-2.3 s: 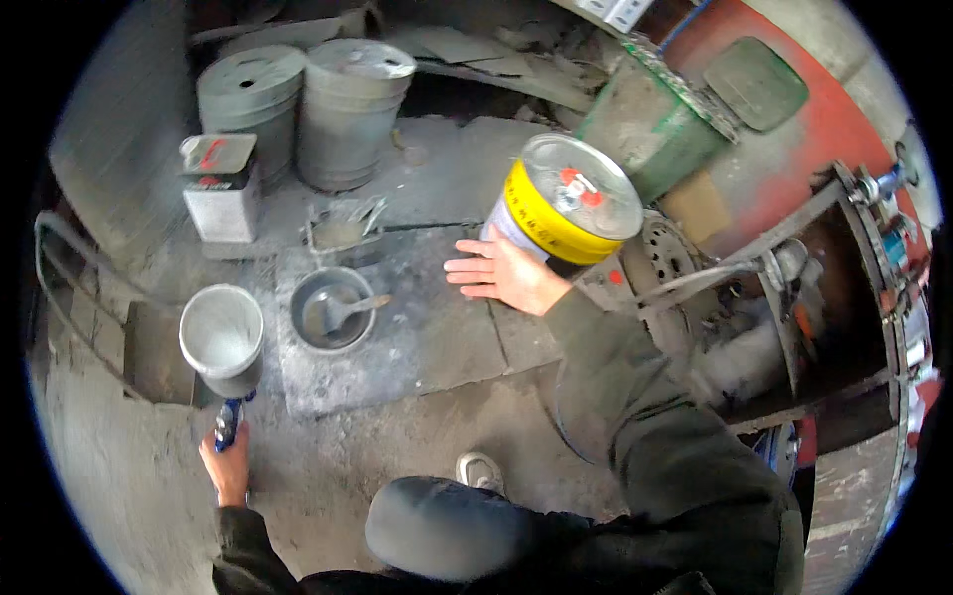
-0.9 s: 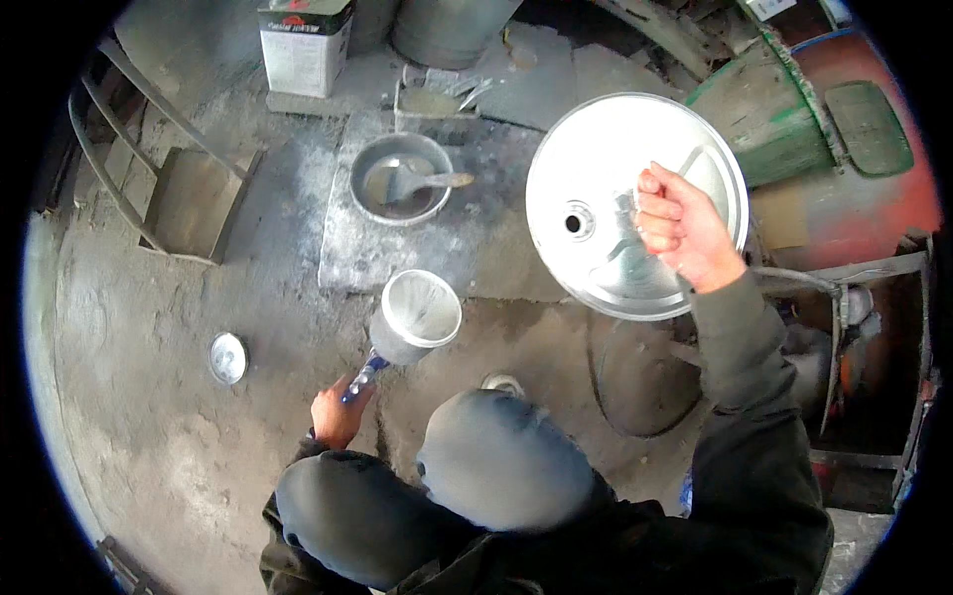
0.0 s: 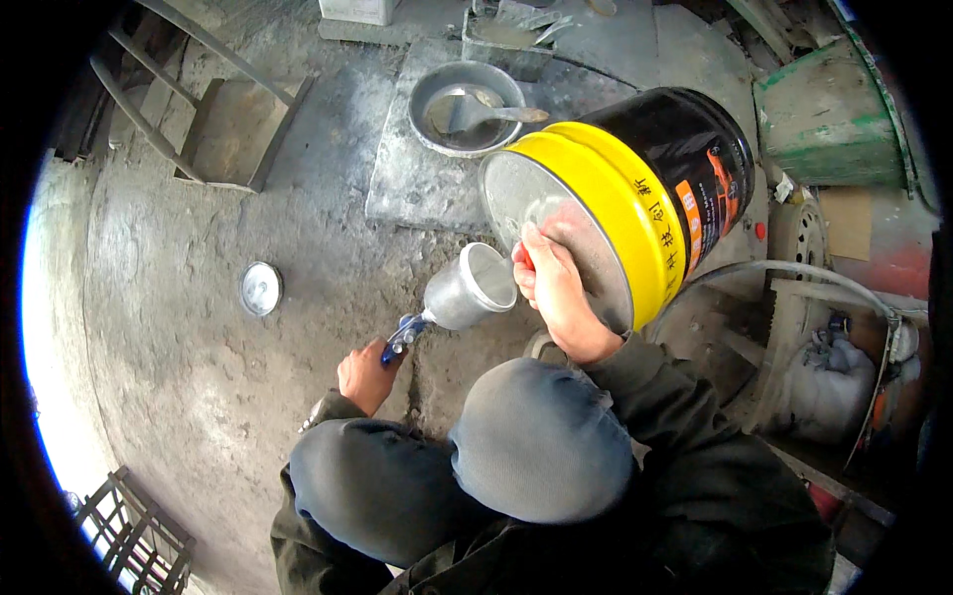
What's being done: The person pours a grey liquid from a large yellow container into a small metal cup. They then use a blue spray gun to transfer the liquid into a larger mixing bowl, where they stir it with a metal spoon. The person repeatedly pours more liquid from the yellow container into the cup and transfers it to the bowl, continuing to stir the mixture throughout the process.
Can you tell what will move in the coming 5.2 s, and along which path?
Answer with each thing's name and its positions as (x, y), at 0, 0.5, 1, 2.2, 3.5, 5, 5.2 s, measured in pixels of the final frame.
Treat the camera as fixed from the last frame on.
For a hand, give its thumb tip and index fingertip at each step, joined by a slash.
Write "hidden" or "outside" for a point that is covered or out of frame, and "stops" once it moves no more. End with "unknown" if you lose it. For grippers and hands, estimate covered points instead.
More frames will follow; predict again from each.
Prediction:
yellow and black metal drum: (625, 205) (622, 204) (637, 204) (724, 122) hidden (765, 134) (765, 134)
blue spray gun with metal cup: (424, 317) (426, 318) (437, 316) (297, 367) (301, 445) (384, 304) (474, 264)
round metal cup lid: (261, 289) (261, 289) (261, 289) (261, 289) (266, 292) (529, 510) (815, 467)
left hand: (401, 355)/(384, 356) (405, 354)/(385, 358) (415, 352)/(398, 351) (324, 374)/(320, 366) (314, 460)/(315, 459) (350, 348)/(328, 337) (415, 312)/(385, 297)
right hand: (530, 224)/(516, 265) (525, 225)/(512, 263) (562, 215)/(553, 248) (789, 88)/(772, 91) (307, 296)/(261, 254) (662, 360)/(482, 462) (772, 373)/(703, 347)

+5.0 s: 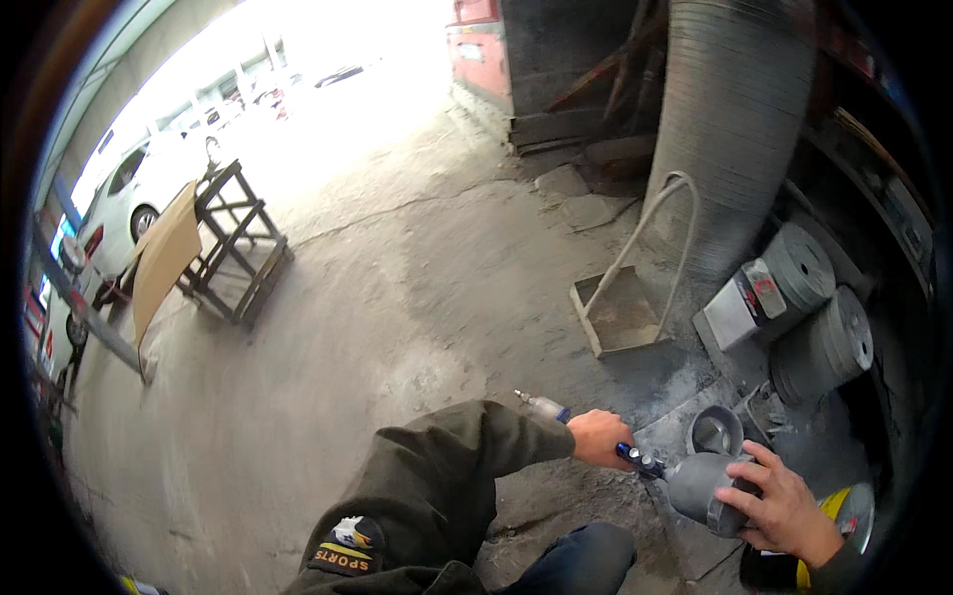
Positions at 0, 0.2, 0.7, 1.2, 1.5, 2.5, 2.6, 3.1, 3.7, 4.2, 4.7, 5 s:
blue spray gun with metal cup: (658, 470) (697, 489) (683, 507) (690, 515) (698, 510) (679, 490) (670, 475) (693, 428) (696, 432) (695, 450) (723, 433) (727, 435)
round metal cup lid: (736, 497) (776, 523) (776, 511) (773, 512) (776, 508) (766, 471) (763, 465) (725, 343) (736, 354) (782, 383) (792, 385) (809, 421)
grey air hose with metal coupler: outside outside outside outside outside outside outside hidden hidden (685, 485) (685, 455) (688, 459)
left hand: (629, 469)/(619, 456) (667, 483)/(657, 469) (663, 511)/(650, 498) (663, 513)/(655, 498) (669, 511)/(665, 497) (663, 498)/(655, 484) (659, 485)/(651, 471) (671, 441)/(659, 444) (677, 453)/(665, 452) (681, 486)/(668, 465) (687, 459)/(678, 467) (696, 464)/(691, 467)
right hand: (739, 536)/(718, 499) (764, 561)/(766, 499) (742, 554)/(769, 478) (751, 560)/(761, 493) (751, 559)/(770, 482) (724, 498)/(788, 438) (720, 490)/(785, 432) unknown

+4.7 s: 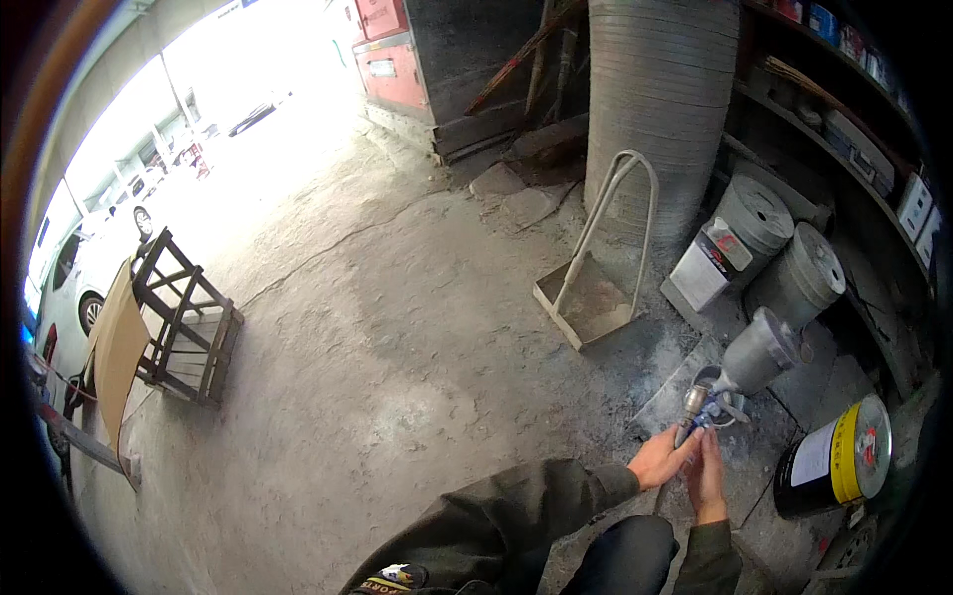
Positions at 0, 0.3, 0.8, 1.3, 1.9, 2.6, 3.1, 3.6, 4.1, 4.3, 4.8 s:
blue spray gun with metal cup: (721, 399) (722, 399) (808, 406) (796, 487) (766, 482) (839, 269) (793, 251) (843, 351) (842, 411) stops
round metal cup lid: (776, 338) (800, 364) hidden hidden (809, 423) (931, 265) (930, 287) (929, 306) (912, 376) (919, 393) (917, 380)
grey air hose with metal coupler: (685, 427) (688, 432) (691, 433) (706, 435) (669, 447) (670, 459) (678, 450) (692, 500) (699, 501) (709, 503) (706, 505)
left hand: (694, 434)/(685, 442) (707, 436)/(700, 439) (705, 441)/(704, 448) (715, 433)/(713, 433) (688, 442)/(685, 450) (690, 460)/(687, 456) (688, 440)/(679, 454) (706, 496)/(696, 487) (729, 504)/(723, 496) (734, 499)/(732, 505) (732, 500)/(732, 504)
right hand: (707, 436)/(698, 425) (703, 429)/(698, 428) (792, 423)/(784, 424) (774, 489)/(771, 494) (751, 492)/(750, 498) (827, 278)/(832, 299) (783, 262)/(788, 282) (819, 369)/(822, 368) (824, 409)/(822, 406) (833, 421)/(832, 413) (825, 417)/(831, 407)

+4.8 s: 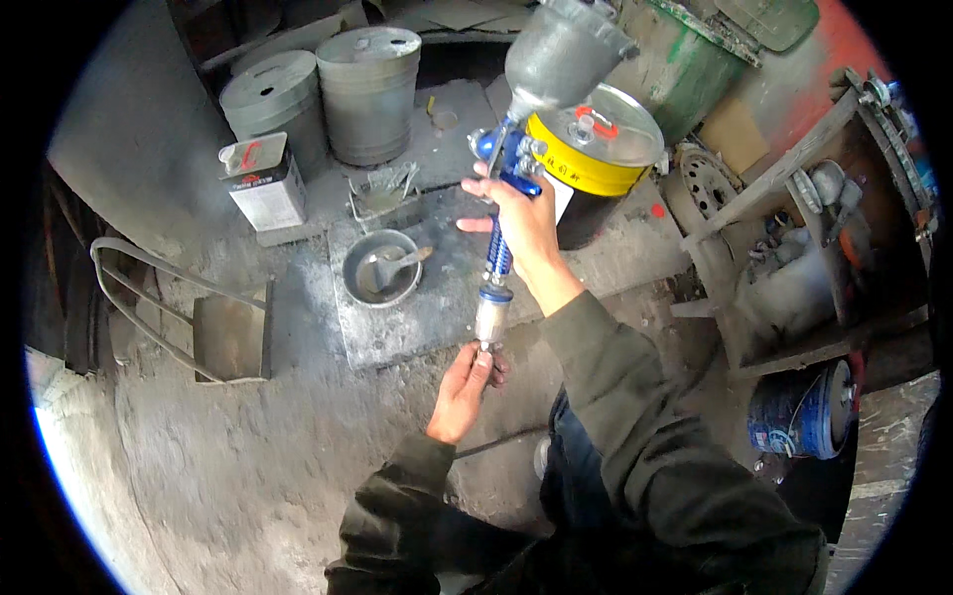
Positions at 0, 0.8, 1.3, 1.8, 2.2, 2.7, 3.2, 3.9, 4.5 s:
blue spray gun with metal cup: (506, 146) (478, 155) (455, 152) (451, 158) (452, 155) (445, 157) stops
round metal cup lid: (591, 21) (478, 33) (368, 62) (367, 64) (367, 58) (351, 68) (344, 68) (335, 81) (338, 79)
grey air hose with metal coupler: (485, 360) (470, 404) (495, 404) (492, 411) (495, 412) (495, 410) (504, 402) stops
left hand: (488, 358)/(498, 349) (484, 206)/(456, 198) (449, 194)/(432, 200) (449, 194)/(435, 206) (455, 188)/(437, 203) (441, 194)/(424, 208) (438, 182)/(426, 215) (438, 184)/(416, 202) (445, 178)/(426, 201)
right hand: (482, 181)/(482, 161) (459, 193)/(497, 147) (445, 203)/(486, 151) (444, 204)/(482, 157) (444, 204)/(485, 155) (443, 207)/(476, 157) (442, 214)/(470, 147) (443, 225)/(462, 150) (446, 225)/(467, 150)

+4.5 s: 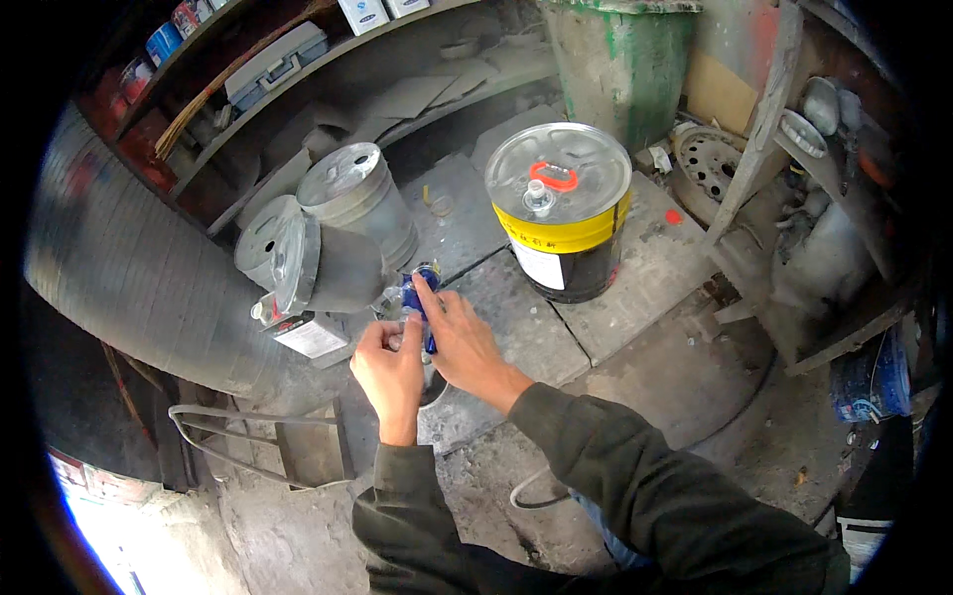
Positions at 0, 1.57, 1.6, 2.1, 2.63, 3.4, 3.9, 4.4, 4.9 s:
blue spray gun with metal cup: (410, 290) (444, 266) (457, 267) (488, 248) (487, 252) (439, 240) (294, 276) (441, 303) (486, 425)
round metal cup lid: (295, 262) (400, 150) (435, 140) (522, 105) (533, 112) hidden hidden hidden hidden
grey air hose with metal coupler: (521, 488) (523, 479) (516, 477) (536, 428) (547, 418) (522, 402) (454, 435) (377, 477) (497, 545)
left hand: (409, 316)/(404, 338) (456, 369)/(448, 383) (465, 380)/(456, 392) (528, 439)/(520, 441) (527, 436)/(517, 430) (457, 492)/(444, 461) (382, 524)/(399, 498) (367, 510)/(367, 504) (419, 578)/(412, 580)
right hand: (438, 343)/(425, 277) (444, 305)/(455, 253) (447, 303)/(460, 254) (471, 270)/(473, 269) (479, 270)/(483, 278) (453, 244)/(476, 260) (310, 286)/(329, 299) (464, 322)/(475, 326) (508, 432)/(512, 434)

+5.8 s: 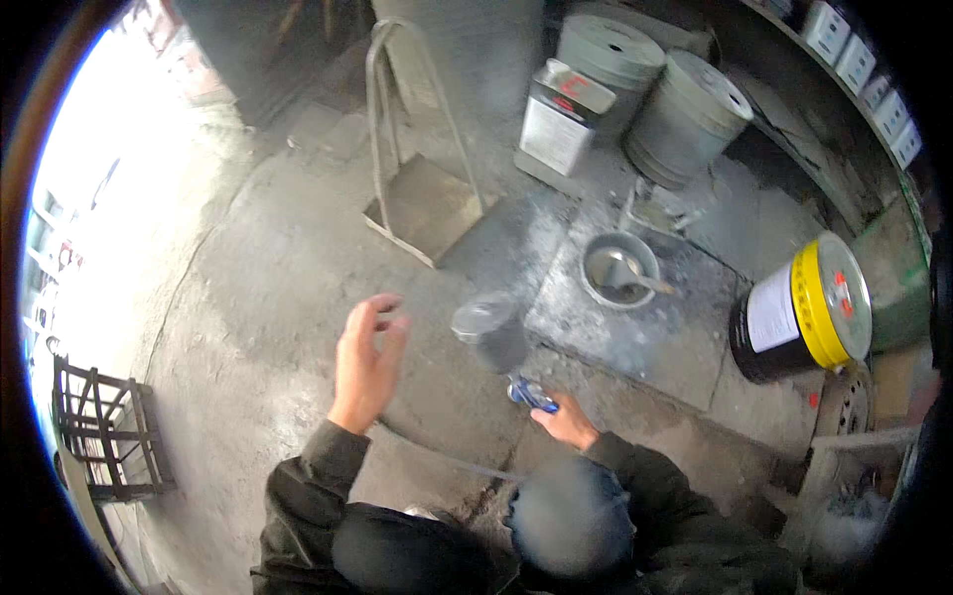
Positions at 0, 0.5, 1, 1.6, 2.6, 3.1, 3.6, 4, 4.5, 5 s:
blue spray gun with metal cup: (521, 387) (529, 383) (541, 396) (523, 395) (523, 405) (545, 415) (537, 421) (542, 384) (554, 390) (565, 390)
round metal cup lid: (482, 314) (505, 304) (527, 323) (488, 340) (476, 343) (513, 378) (507, 375) (501, 352) (501, 338) (482, 330)
left hand: (400, 321)/(395, 302) (416, 288)/(413, 274) (431, 286)/(428, 272) (444, 287)/(439, 276) (464, 304)/(458, 286) (539, 414)/(567, 363) (539, 384)/(551, 342) (503, 401)/(518, 318) (514, 393)/(505, 292) (483, 387)/(485, 276)
right hand: (535, 411)/(530, 385) (539, 405)/(547, 407) (556, 421)/(555, 404) (546, 425)/(538, 396) (542, 427)/(531, 400) (562, 435)/(547, 404) (553, 439)/(544, 408) (558, 416)/(558, 381) (562, 412)/(564, 379) (568, 409)/(571, 382)

